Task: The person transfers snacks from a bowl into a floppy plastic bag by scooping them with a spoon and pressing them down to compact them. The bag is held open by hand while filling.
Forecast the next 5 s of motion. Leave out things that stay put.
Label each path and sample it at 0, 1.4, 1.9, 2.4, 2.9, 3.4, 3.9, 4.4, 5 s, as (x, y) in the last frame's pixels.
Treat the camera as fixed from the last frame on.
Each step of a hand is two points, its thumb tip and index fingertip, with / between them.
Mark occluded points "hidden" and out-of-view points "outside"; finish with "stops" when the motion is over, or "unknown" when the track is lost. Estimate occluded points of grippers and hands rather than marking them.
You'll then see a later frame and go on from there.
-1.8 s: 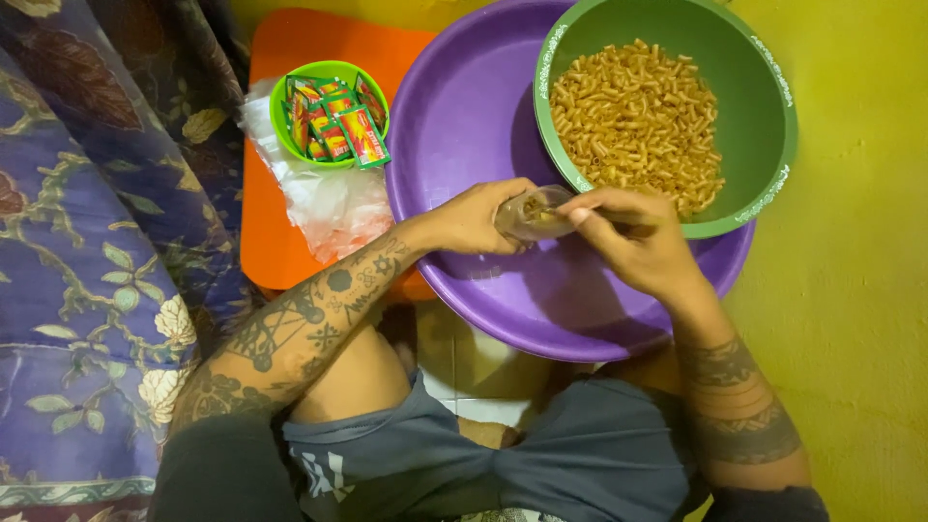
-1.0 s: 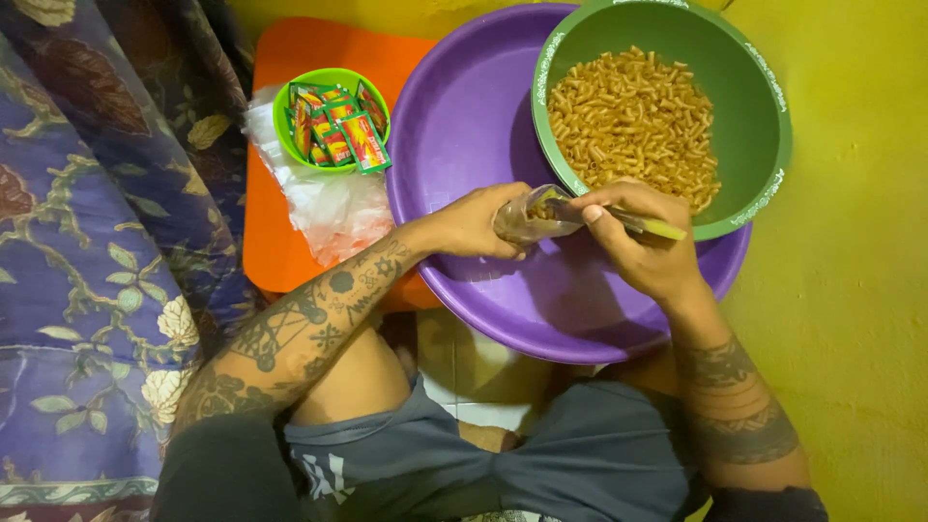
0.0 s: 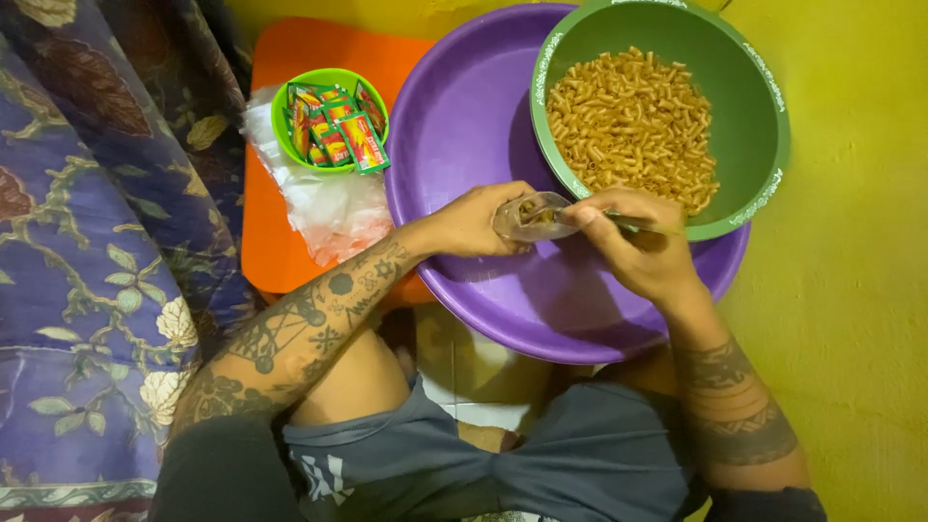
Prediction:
clear plastic snack bag: (528, 219) (528, 224) (526, 199) (505, 156) (527, 202) (544, 198) (523, 191) (524, 200) (528, 213)
metal spoon: (594, 218) (605, 221) (665, 165) (713, 155) (717, 151) (633, 176) (732, 154) (614, 302) (619, 263)
left hand: (524, 254)/(540, 212) (514, 268)/(537, 198) (524, 244)/(533, 192) (519, 182)/(534, 144) (531, 244)/(552, 181) (544, 255)/(553, 205) (543, 214)/(537, 179) (546, 232)/(541, 195) (549, 238)/(548, 208)
right hand: (581, 212)/(568, 213) (580, 214)/(566, 207) (686, 151)/(637, 145) (725, 138)/(699, 144) (739, 135)/(699, 143) (648, 161)/(610, 155) (784, 150)/(714, 129) (612, 334)/(634, 321) (626, 296)/(616, 291)

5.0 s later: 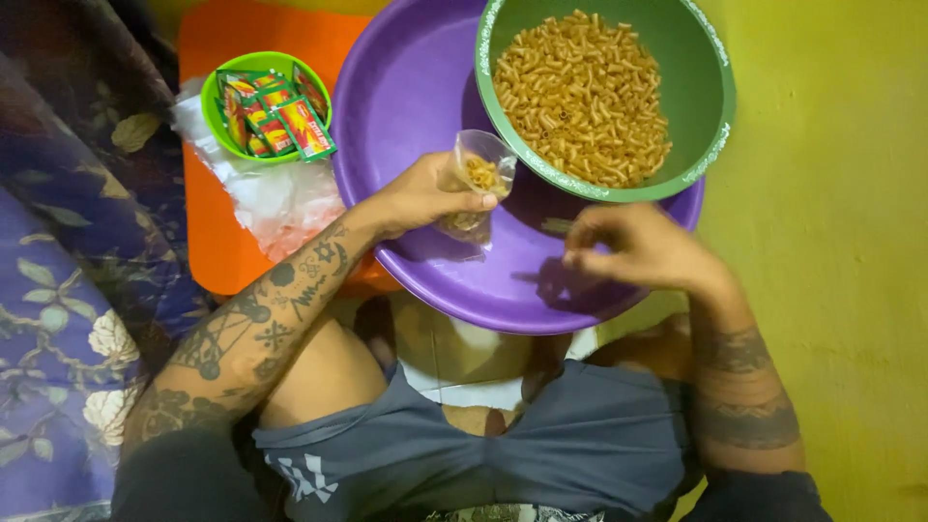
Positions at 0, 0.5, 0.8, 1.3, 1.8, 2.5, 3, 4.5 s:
clear plastic snack bag: (476, 188) (483, 200) (481, 186) (478, 205) (471, 208) (479, 202) stops
metal spoon: (571, 229) (535, 171) (529, 187) (510, 192) (500, 197) (559, 173) (524, 179) (513, 190)
left hand: (498, 211)/(496, 181) (503, 212)/(505, 194) (504, 233)/(508, 202) (475, 200)/(473, 181) (451, 186)/(463, 198) (463, 202)/(484, 174) (454, 200)/(479, 167) (460, 198)/(487, 166)
right hand: (582, 261)/(572, 257) (533, 208)/(526, 172) (526, 203)/(520, 191) (519, 213)/(520, 208) (510, 218)/(507, 205) (568, 154)/(528, 155) (522, 184)/(511, 179) (503, 197)/(492, 195)

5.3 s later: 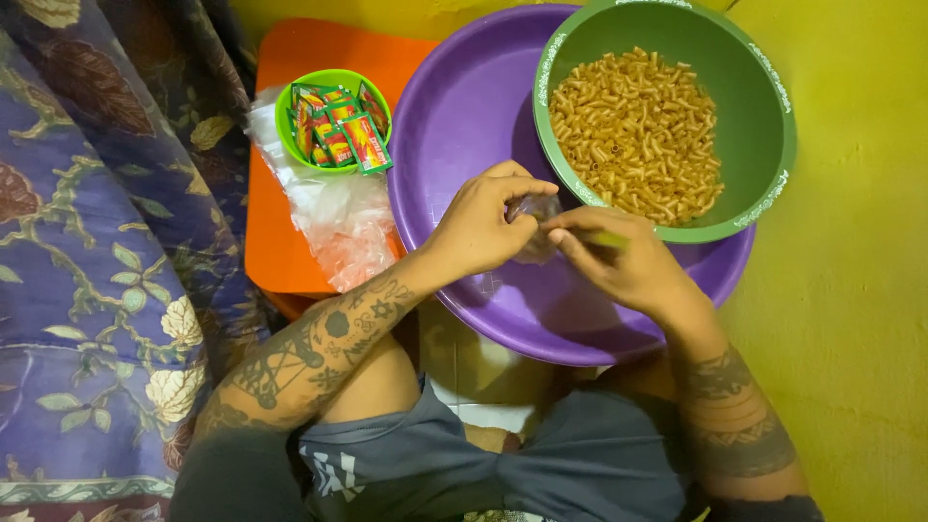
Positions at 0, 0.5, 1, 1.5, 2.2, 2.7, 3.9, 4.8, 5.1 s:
metal spoon: (571, 229) (571, 238) (567, 242) (566, 235) (709, 166) (745, 157) (577, 231) (579, 225) (596, 226)
left hand: (518, 221)/(551, 190) (519, 219)/(551, 195) (521, 215)/(547, 204) (515, 223)/(539, 207) (520, 208)/(543, 195) stops
right hand: (558, 239)/(550, 231) (555, 242)/(540, 235) (551, 243)/(533, 238) (555, 238)/(543, 235) (705, 147)/(687, 156) (763, 145)/(716, 153) (557, 228)/(542, 222) (554, 229)/(539, 224) (557, 225)/(543, 212)

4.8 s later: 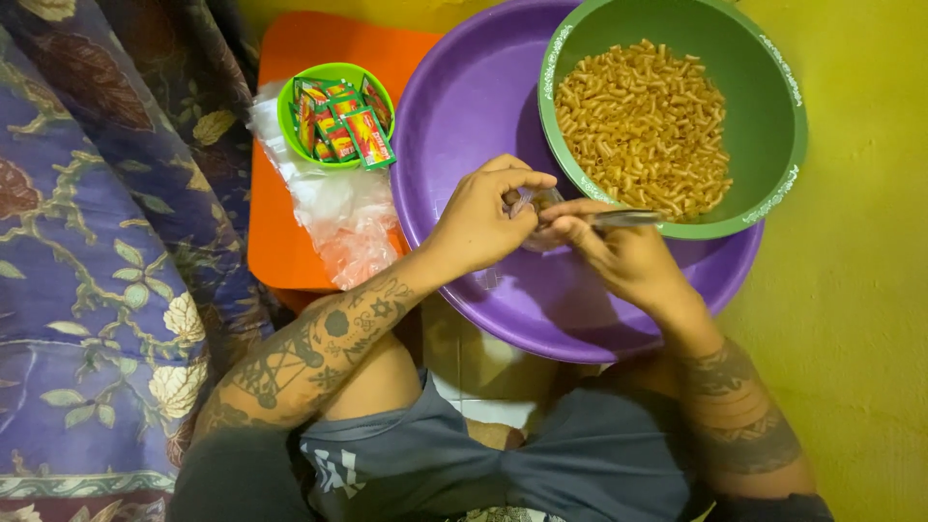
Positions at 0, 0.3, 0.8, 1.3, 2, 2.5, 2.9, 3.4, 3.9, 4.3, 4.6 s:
metal spoon: (586, 219) (602, 219) (604, 221) (603, 224) (577, 231) (580, 231) (573, 237) (573, 240) (574, 242) (577, 240) (566, 242)
right hand: (560, 223)/(545, 217) (564, 218)/(549, 205) (567, 217)/(561, 203) (563, 216)/(554, 203) (547, 231)/(542, 217) (551, 230)/(545, 221) (546, 239)/(532, 227) (543, 240)/(535, 231) (543, 237)/(532, 231) (543, 231)/(528, 224) (540, 237)/(534, 232)

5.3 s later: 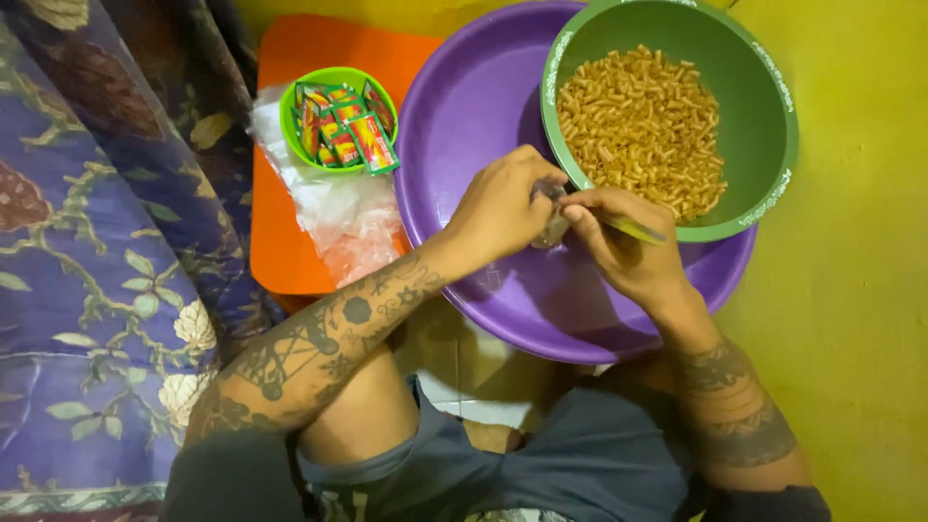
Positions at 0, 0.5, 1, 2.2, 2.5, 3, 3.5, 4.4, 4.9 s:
metal spoon: (602, 218) (616, 212) (608, 216) (609, 221) (601, 222) (613, 220) (609, 208) (693, 144) (709, 136)
left hand: (538, 199)/(558, 185) (520, 201)/(535, 206) (523, 198)/(545, 189) (531, 204)/(546, 187) (531, 208)/(550, 186) (525, 209)/(548, 190) (521, 205)/(540, 189) (524, 194)/(539, 185) (522, 211)/(546, 186)
right hand: (567, 211)/(560, 201) (591, 198)/(575, 196) (578, 207)/(560, 198) (581, 209)/(563, 203) (573, 214)/(559, 211) (577, 208)/(561, 202) (605, 193)/(580, 182) (701, 139)/(703, 186) (708, 128)/(686, 148)

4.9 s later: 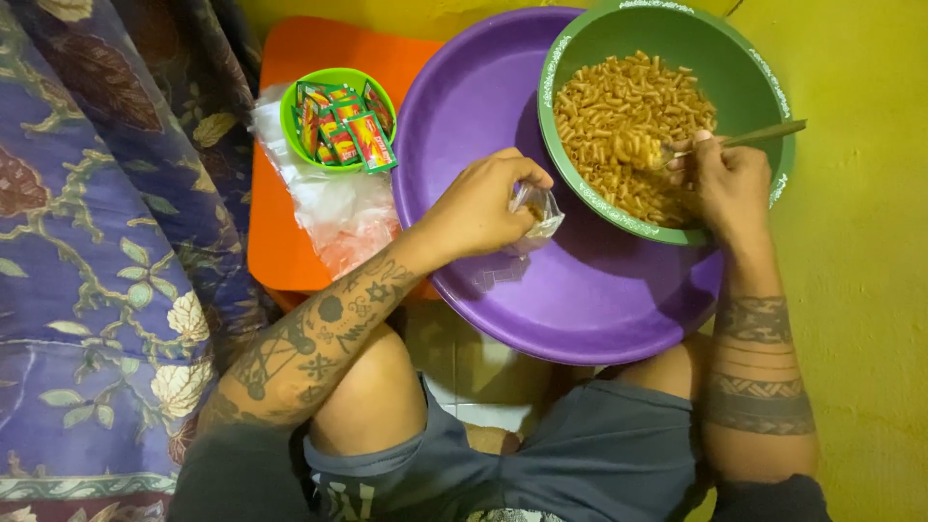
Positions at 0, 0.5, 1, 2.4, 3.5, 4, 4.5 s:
metal spoon: (703, 142) (720, 146) (689, 164) (574, 224) (608, 226) (601, 226) (593, 222)
right hand: (702, 135)/(681, 155) (713, 132)/(682, 150) (682, 147)/(647, 161) (549, 217)/(531, 215) (580, 210)/(554, 204) (567, 215)/(543, 213) (557, 211)/(536, 203)

